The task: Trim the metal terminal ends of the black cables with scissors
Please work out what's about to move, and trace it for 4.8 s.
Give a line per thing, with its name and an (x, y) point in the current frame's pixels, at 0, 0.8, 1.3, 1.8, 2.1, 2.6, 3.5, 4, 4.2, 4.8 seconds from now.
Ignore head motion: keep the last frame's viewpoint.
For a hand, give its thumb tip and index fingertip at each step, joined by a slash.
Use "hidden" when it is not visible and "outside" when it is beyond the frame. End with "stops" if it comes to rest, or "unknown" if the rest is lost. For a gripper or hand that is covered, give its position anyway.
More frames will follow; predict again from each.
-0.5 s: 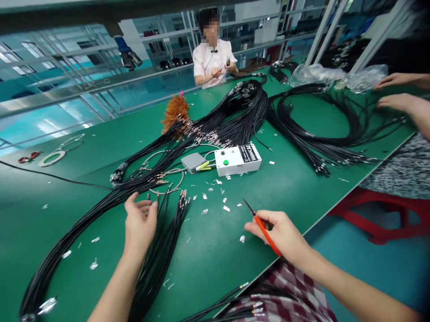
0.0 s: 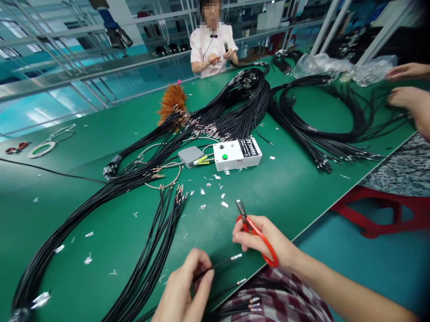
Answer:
red-handled scissors: (255, 234) (241, 233) (242, 235) (239, 232) (241, 238) (241, 233) (250, 242) (247, 239) (254, 243) (247, 261)
single black cable with metal tip: (208, 269) (206, 252) (199, 259) (200, 250) (202, 249) (203, 253) (206, 248) (201, 253) (198, 249) (210, 245)
left hand: (211, 267)/(213, 277) (219, 247)/(225, 252) unknown
right hand: (232, 237)/(236, 239) (224, 241)/(226, 234) (222, 238)/(229, 231) (213, 240)/(227, 235) (215, 240)/(228, 238) (218, 242)/(226, 232) (221, 239)/(234, 239) (220, 238)/(233, 237) (226, 246)/(239, 243) (221, 270)/(251, 265)

